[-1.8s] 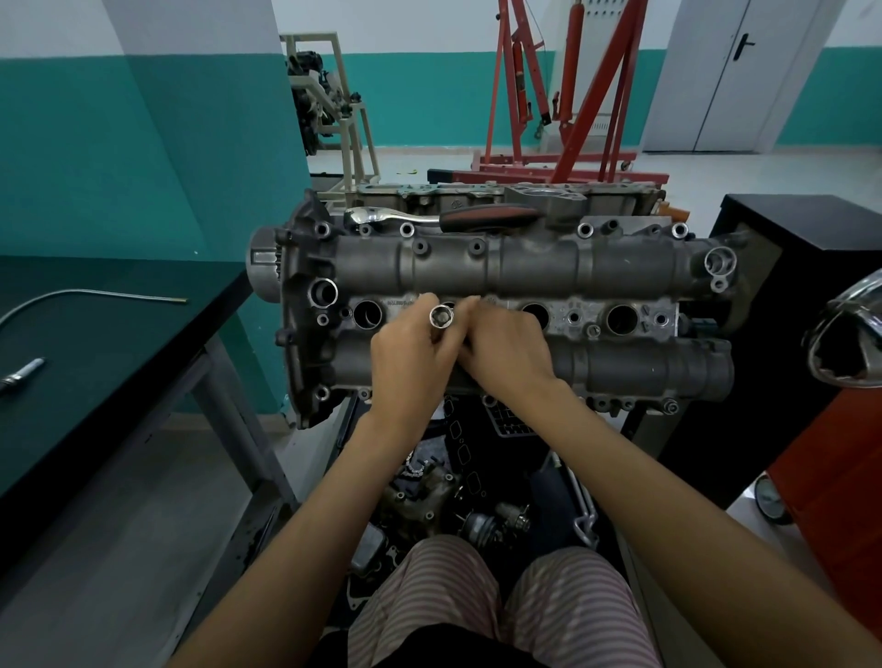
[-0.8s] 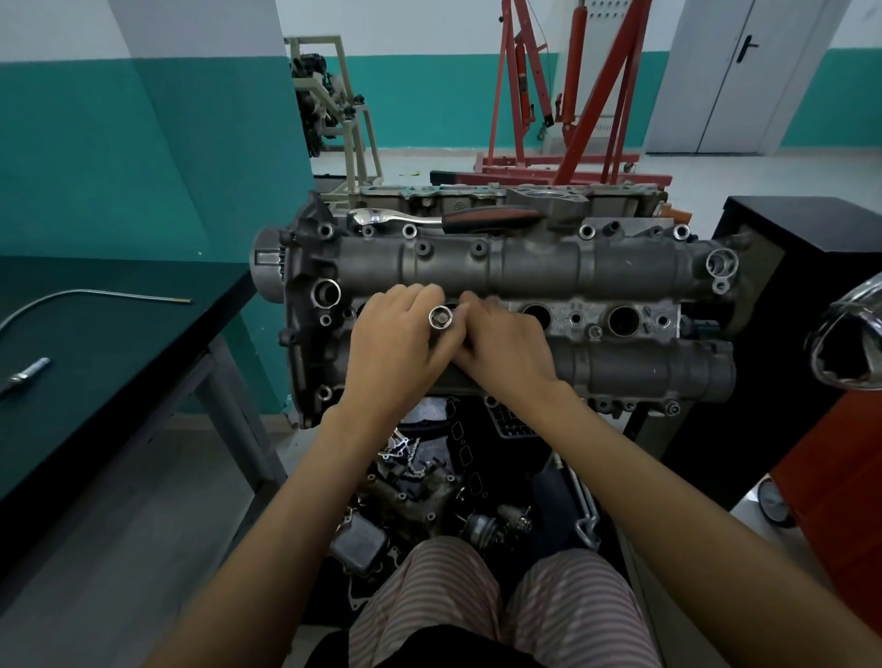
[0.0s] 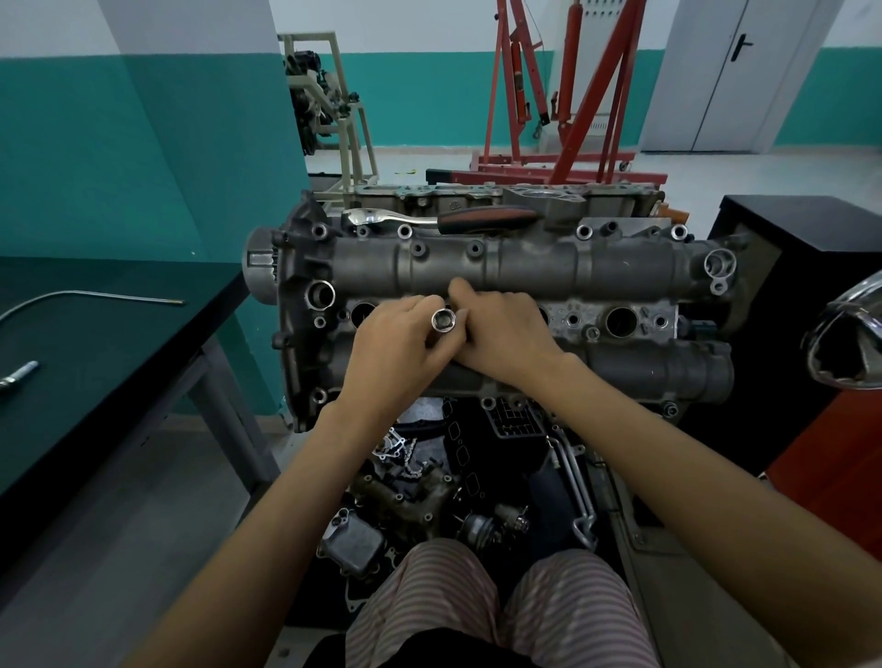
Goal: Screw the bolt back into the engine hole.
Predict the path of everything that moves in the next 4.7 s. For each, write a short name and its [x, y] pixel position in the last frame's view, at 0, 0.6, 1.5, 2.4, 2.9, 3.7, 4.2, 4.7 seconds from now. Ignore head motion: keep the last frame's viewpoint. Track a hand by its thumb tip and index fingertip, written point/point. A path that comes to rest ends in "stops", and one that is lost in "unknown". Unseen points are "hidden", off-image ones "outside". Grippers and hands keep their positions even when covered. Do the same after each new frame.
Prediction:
left hand: [461, 307]/[429, 335] [463, 317]/[440, 322] [460, 326]/[436, 340] [415, 302]/[430, 269] [412, 298]/[432, 270] [442, 293]/[471, 263] [406, 291]/[419, 254] [437, 274]/[458, 248]
right hand: [435, 323]/[456, 307] [429, 324]/[454, 312] [448, 326]/[454, 317] [454, 311]/[462, 265] [451, 282]/[462, 238] [441, 298]/[450, 258] [433, 317]/[442, 287] [451, 343]/[477, 272]

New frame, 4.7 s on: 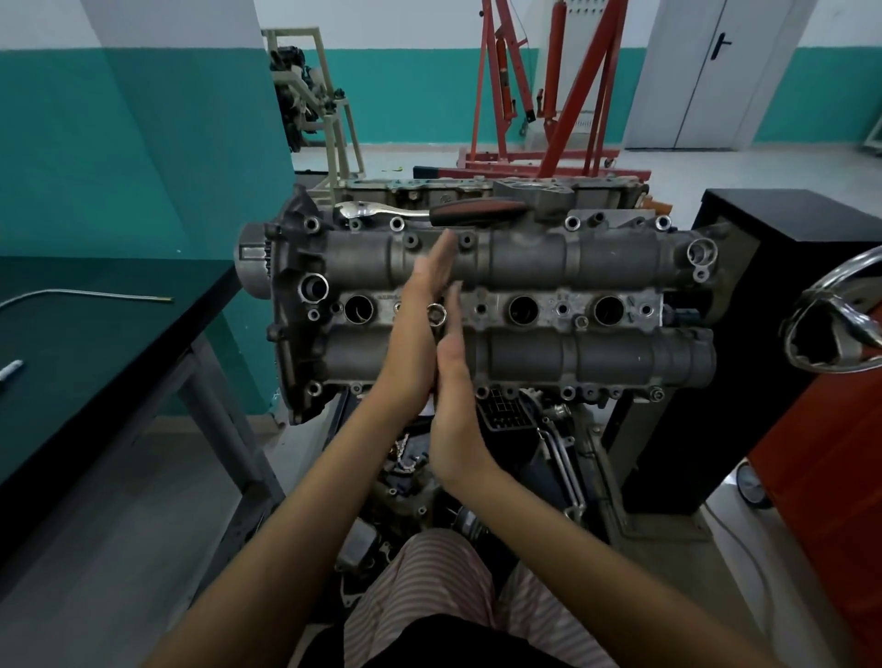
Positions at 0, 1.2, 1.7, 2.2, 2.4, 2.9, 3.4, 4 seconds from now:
left hand: [430, 264]/[450, 240] [438, 318]/[441, 292] [451, 309]/[428, 315] [454, 311]/[434, 318] [443, 316]/[442, 289] [444, 315]/[442, 293] [440, 314]/[430, 310] [448, 310]/[430, 318]
right hand: [446, 330]/[470, 261] [436, 319]/[443, 308] [436, 315]/[446, 305] [435, 321]/[447, 307] [440, 320]/[443, 311] [438, 320]/[438, 305] [438, 319]/[435, 300] [433, 320]/[436, 292]

